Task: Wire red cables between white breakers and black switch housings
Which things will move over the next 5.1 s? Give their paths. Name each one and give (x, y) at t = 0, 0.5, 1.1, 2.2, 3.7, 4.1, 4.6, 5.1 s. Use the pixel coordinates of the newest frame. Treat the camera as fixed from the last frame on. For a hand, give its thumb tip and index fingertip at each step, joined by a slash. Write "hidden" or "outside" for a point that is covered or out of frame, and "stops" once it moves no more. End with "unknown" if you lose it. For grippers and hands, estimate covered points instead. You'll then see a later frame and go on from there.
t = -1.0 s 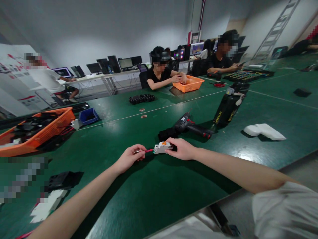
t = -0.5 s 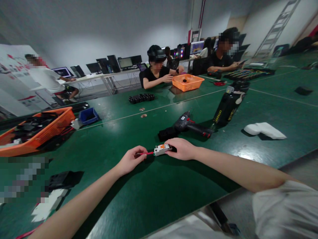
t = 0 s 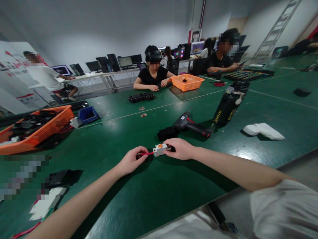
short red cable with metal ends: (145, 154) (145, 155) (146, 160) stops
black and red cordless drill: (187, 124) (187, 124) (187, 124) (187, 124) (184, 115) (187, 112) (196, 116) (200, 116)
left hand: (147, 155)/(148, 154) (148, 157)/(148, 155) (150, 163)/(151, 157) stops
right hand: (165, 153)/(164, 148) (166, 154)/(164, 148) (163, 160)/(161, 154) (186, 131)/(190, 125) (186, 125)/(187, 117) (186, 123)/(189, 116) (189, 121)/(192, 119) (192, 124)/(192, 119)

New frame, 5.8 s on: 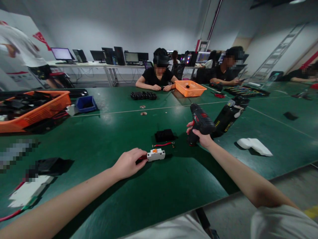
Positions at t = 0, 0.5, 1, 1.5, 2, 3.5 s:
black and red cordless drill: (201, 123) (202, 124) (203, 125) (201, 126) hidden (188, 155)

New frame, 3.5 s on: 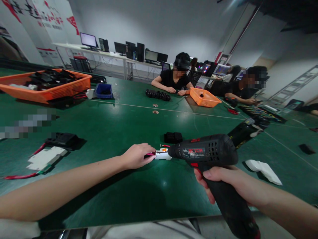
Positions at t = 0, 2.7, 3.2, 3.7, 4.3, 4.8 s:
white circuit breaker with orange switch: (163, 154) (165, 154) (165, 154) (165, 154) (164, 154) (157, 149)
short red cable with metal ends: (150, 154) (151, 154) (151, 154) (151, 154) (152, 154) (144, 148)
black and red cordless drill: (211, 161) (207, 142) stops
left hand: (154, 157)/(157, 154) (155, 156)/(156, 153) (154, 156)/(156, 154) (155, 156)/(157, 153) (155, 156)/(156, 154) (147, 151)/(150, 149)

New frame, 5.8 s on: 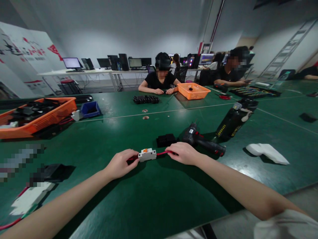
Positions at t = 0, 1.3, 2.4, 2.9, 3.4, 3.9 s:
right hand: (169, 154)/(165, 152) (167, 157)/(167, 158) (171, 154)/(172, 155) (171, 155)/(171, 155) stops

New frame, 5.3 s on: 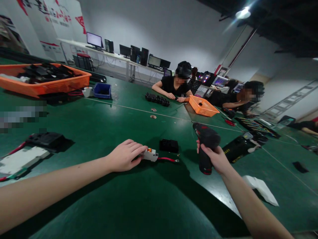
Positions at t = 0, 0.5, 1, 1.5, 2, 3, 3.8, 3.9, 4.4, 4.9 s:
black and red cordless drill: (207, 143) (209, 155) (208, 155) (209, 159) (208, 159) (220, 143) (196, 145) (196, 145) (199, 147) (199, 147)
left hand: (141, 157)/(148, 149) (141, 155)/(148, 149) (140, 155)/(148, 149) (141, 155)/(149, 149) (142, 155)/(149, 149) (148, 156)/(156, 150) (159, 161)/(161, 158) stops
right hand: (200, 144)/(198, 143) (213, 175)/(192, 167) (213, 165)/(190, 169) (213, 164)/(194, 178) (211, 163)/(194, 178) (215, 150)/(202, 148) (194, 150)/(201, 151) (195, 150)/(202, 150) (178, 153)/(176, 143) (179, 152)/(176, 142)

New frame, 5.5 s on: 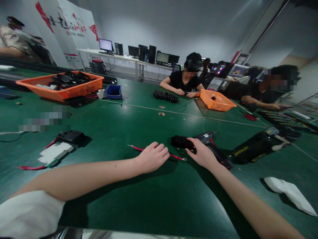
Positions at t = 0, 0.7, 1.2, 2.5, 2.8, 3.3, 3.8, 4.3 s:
short red cable with metal ends: (137, 149) (137, 149) (138, 149) (132, 144) stops
short red cable with metal ends: (176, 157) (176, 156) (177, 157) (171, 148) stops
black switch housing: (182, 143) (182, 144) (183, 145) (195, 162) (190, 159) (188, 156) stops
left hand: (166, 157)/(166, 155) (166, 157)/(166, 154) (165, 157)/(164, 156) (159, 149)/(159, 147) stops
right hand: (188, 149)/(187, 139) (186, 152)/(186, 141) (186, 152)/(187, 141) (196, 149)/(197, 162) (195, 149)/(195, 151) (185, 163)/(183, 149) (182, 162)/(181, 147) (198, 148)/(193, 146)

